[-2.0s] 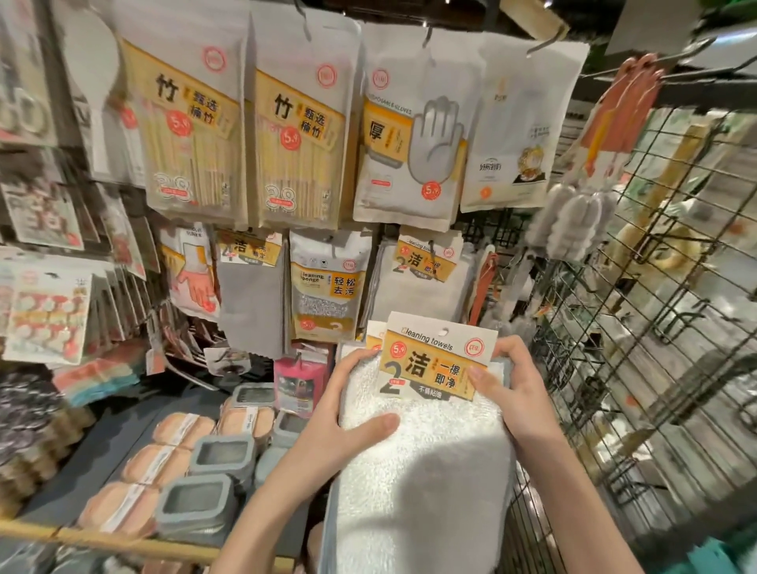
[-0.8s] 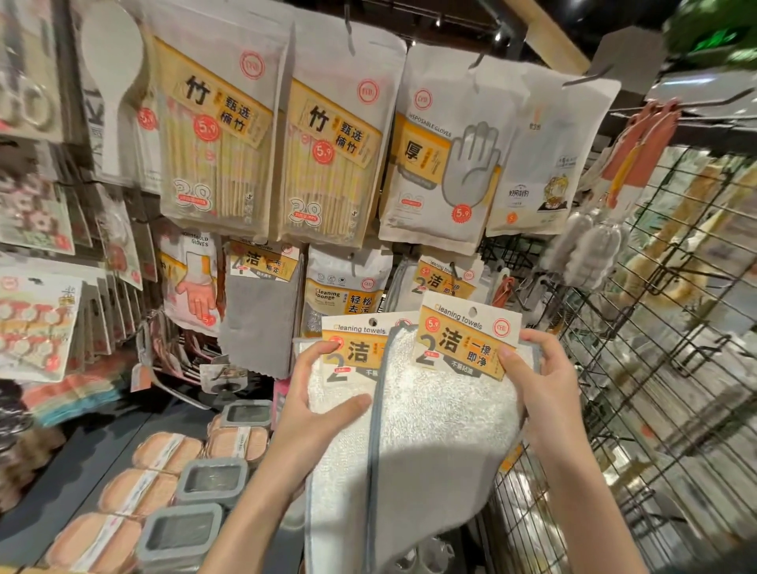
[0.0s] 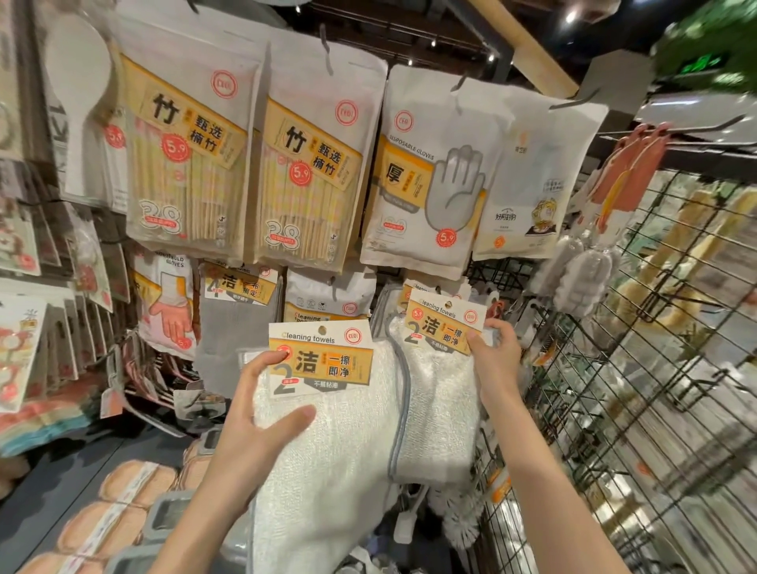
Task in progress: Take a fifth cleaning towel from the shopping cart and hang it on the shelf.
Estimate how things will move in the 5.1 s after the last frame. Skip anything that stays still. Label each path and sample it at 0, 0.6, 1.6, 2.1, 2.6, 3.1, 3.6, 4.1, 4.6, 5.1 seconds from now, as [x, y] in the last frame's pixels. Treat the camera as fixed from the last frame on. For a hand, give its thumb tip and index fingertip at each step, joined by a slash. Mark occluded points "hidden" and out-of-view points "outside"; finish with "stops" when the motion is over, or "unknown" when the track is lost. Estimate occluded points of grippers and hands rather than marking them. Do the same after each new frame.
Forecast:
white cleaning towel with yellow label: [435, 388] [439, 343] [471, 346] [471, 346] [471, 346] [471, 346] hidden hidden hidden hidden
white cleaning towel with yellow label: [324, 456] [354, 432] [389, 551] hidden hidden outside [474, 428] [460, 371] [460, 352] [499, 352]
white cleaning towel with yellow label: hidden hidden hidden hidden hidden [319, 478] [344, 461] [341, 447] [355, 443] [365, 452]
left hand: [316, 411]/[290, 350] [323, 410]/[295, 346] [348, 430]/[304, 347] [357, 441]/[309, 360] [347, 428]/[327, 364] [363, 423]/[327, 394] [311, 419]/[307, 389] [306, 402]/[287, 381] [318, 397]/[304, 375] [331, 404]/[319, 381]
right hand: [467, 331]/[479, 321] [457, 312]/[470, 306] [374, 373]/[391, 327] [392, 378]/[415, 349] [426, 357]/[442, 323] [444, 346]/[459, 308] [461, 336]/[481, 309] [456, 327]/[473, 305] [459, 310]/[471, 291] [446, 325]/[456, 301]

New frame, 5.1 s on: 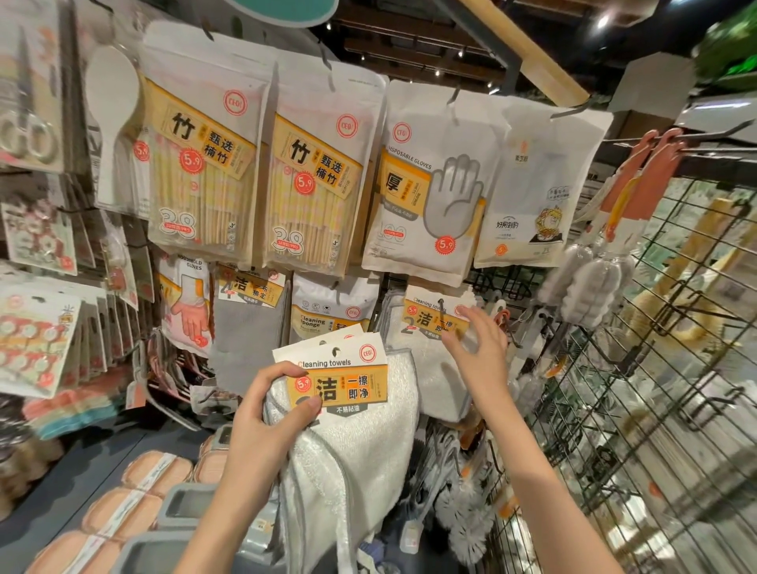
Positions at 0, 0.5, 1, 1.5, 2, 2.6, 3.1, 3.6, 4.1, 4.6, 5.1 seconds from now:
white cleaning towel with yellow label: [349, 450] [363, 492] [376, 522] [399, 521] [423, 483] [425, 395] [443, 361] [445, 355] [454, 350] stops
white cleaning towel with yellow label: hidden hidden hidden hidden [323, 450] [327, 443] [342, 434] [350, 432] [355, 442] [361, 451] [367, 459]
left hand: [320, 402]/[308, 378] [338, 408]/[325, 367] [342, 403]/[324, 373] [352, 399]/[328, 369] [332, 401]/[312, 375] [315, 396]/[296, 369] [316, 395]/[305, 364] [325, 396]/[312, 391] [327, 404]/[313, 389] [343, 413]/[323, 378] [342, 415]/[310, 358]
right hand: [443, 331]/[454, 307] [379, 387]/[395, 337] [395, 385]/[418, 352] [407, 374]/[428, 337] [435, 355]/[462, 327] [461, 340]/[475, 315] [458, 327]/[474, 311] [455, 321]/[461, 314] [447, 338]/[454, 321] [380, 363]/[392, 327] [373, 380]/[399, 339]

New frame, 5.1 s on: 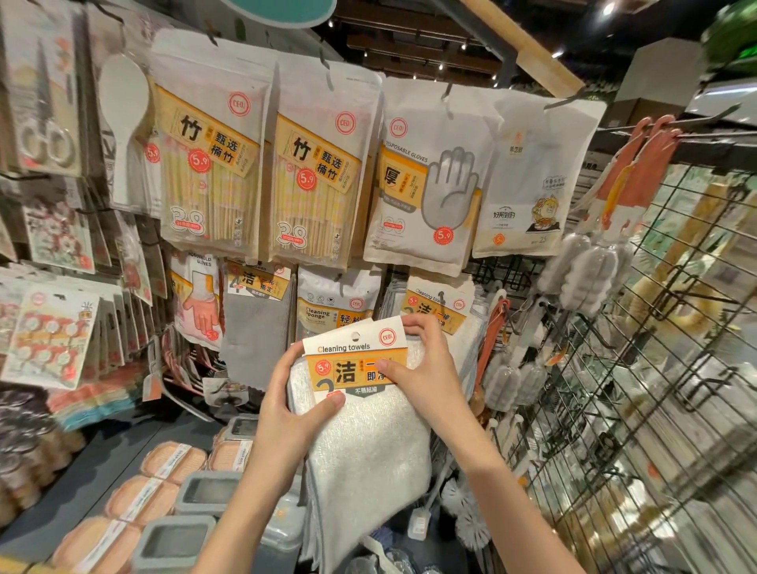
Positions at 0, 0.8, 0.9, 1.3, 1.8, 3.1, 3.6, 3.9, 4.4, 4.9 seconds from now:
white cleaning towel with yellow label: [367, 432] [400, 385] [406, 378] [427, 367] [428, 346] [437, 331] [437, 331] [437, 331] [437, 331] hidden
white cleaning towel with yellow label: hidden [316, 418] [316, 417] [325, 407] [343, 406] [348, 427] [342, 441] [339, 441] [383, 404] [417, 379]
white cleaning towel with yellow label: hidden hidden hidden hidden hidden hidden hidden hidden [308, 417] [330, 417]
left hand: [345, 397]/[314, 343] [322, 383]/[301, 359] [319, 383]/[299, 358] [310, 380]/[290, 355] [323, 378]/[310, 353] [336, 386]/[311, 337] [330, 392]/[309, 358] [327, 387]/[297, 360] [305, 383]/[292, 353] [301, 374]/[290, 346]
right hand: [374, 364]/[398, 324] [430, 330]/[439, 297] [435, 325]/[443, 295] [458, 327]/[463, 301] [445, 316]/[455, 297] [401, 331]/[402, 308] [355, 381]/[372, 340] [354, 375]/[373, 340] [429, 332]/[432, 312] [457, 314]/[456, 300]

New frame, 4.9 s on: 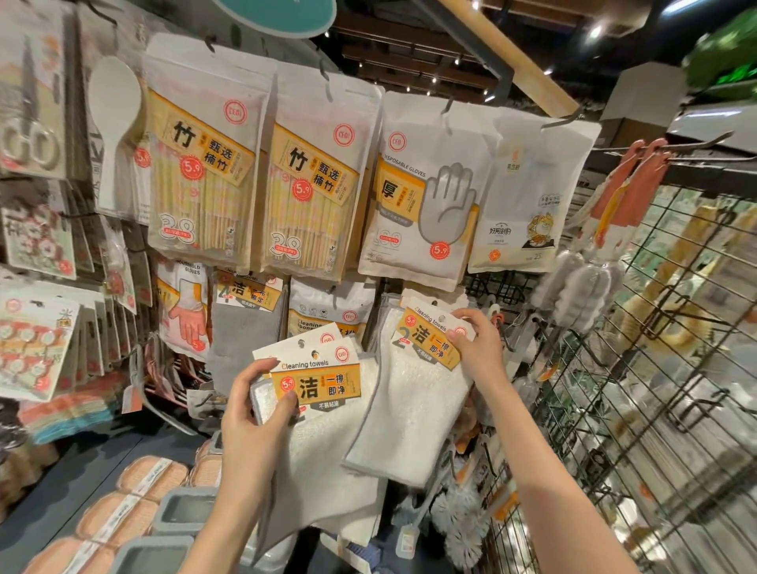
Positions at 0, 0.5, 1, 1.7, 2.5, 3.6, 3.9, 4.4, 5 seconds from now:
white cleaning towel with yellow label: [412, 396] [426, 367] [420, 356] [430, 331] [430, 331] hidden hidden hidden hidden
white cleaning towel with yellow label: [322, 438] [334, 434] [336, 435] [339, 449] [351, 450] [424, 371] [425, 373] [419, 361] [412, 355]
white cleaning towel with yellow label: hidden hidden hidden hidden [292, 428] [334, 428] [337, 424] [333, 416] [322, 422]
left hand: [292, 392]/[282, 363] [300, 389]/[308, 376] [308, 394]/[302, 359] [319, 405]/[295, 367] [299, 381]/[292, 362] stops
right hand: [452, 330]/[452, 315] [445, 315]/[455, 305] [445, 318]/[454, 309] [374, 358]/[371, 342] [386, 376]/[396, 355] [452, 330]/[453, 316] [449, 322]/[455, 310] [441, 320]/[451, 311] [439, 315]/[451, 305]

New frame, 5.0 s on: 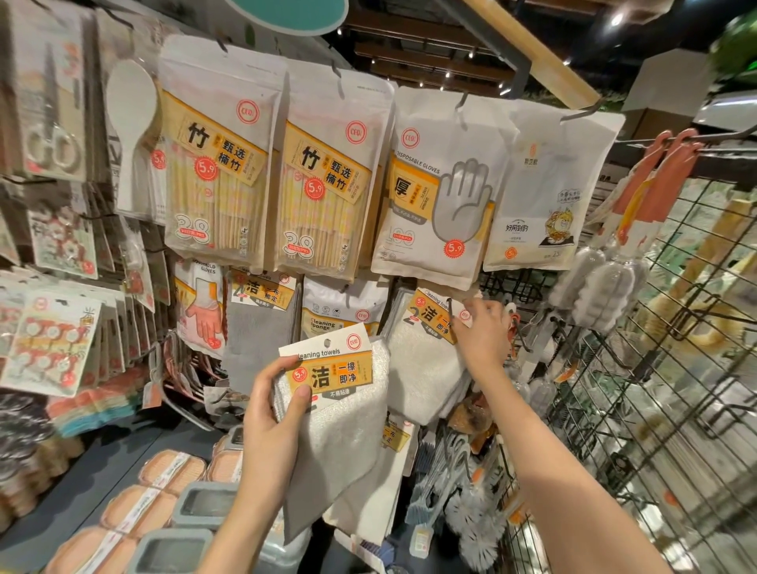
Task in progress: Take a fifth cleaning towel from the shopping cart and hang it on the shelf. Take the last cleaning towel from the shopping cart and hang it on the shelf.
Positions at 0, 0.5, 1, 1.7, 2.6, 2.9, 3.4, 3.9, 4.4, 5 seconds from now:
white cleaning towel with yellow label: [426, 355] [445, 331] [445, 331] hidden hidden hidden hidden hidden hidden hidden
white cleaning towel with yellow label: [335, 424] [357, 445] [367, 445] [434, 373] [425, 357] [423, 351] [426, 366] [460, 393] hidden hidden
left hand: [307, 385]/[301, 359] [342, 396]/[338, 367] [331, 400]/[324, 368] [321, 401]/[325, 386] [312, 396]/[317, 381] [301, 396]/[307, 380] [230, 450]/[238, 432] outside unknown
right hand: [453, 315]/[465, 305] [383, 359]/[381, 325] [391, 367]/[389, 349] [462, 325]/[461, 312] [456, 312]/[462, 305] [461, 309]/[468, 295] [450, 337]/[464, 304] [289, 491]/[287, 441] unknown

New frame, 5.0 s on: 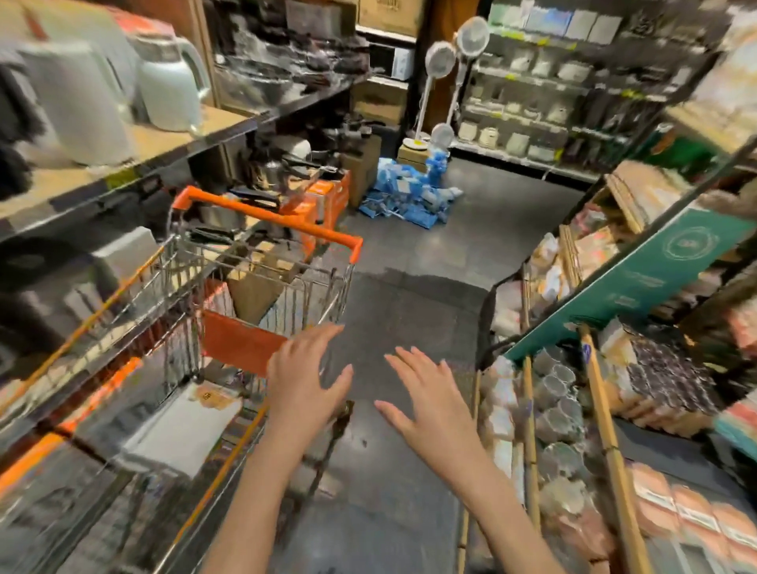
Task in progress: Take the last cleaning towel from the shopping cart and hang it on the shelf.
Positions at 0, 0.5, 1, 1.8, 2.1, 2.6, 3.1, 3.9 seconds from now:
left hand: [352, 364]/[342, 326] [187, 343]/[168, 311] [177, 367]/[149, 352] [191, 422]/[169, 415] [195, 435]/[171, 420] [191, 441]/[170, 424] [187, 444]/[167, 426] [186, 448]/[164, 429]
right hand: [375, 400]/[384, 355] [224, 355]/[238, 327] [199, 371]/[198, 352] [204, 408]/[207, 384] [200, 414]/[204, 388] [198, 418]/[211, 386] [198, 420]/[212, 396] [199, 419]/[210, 396]

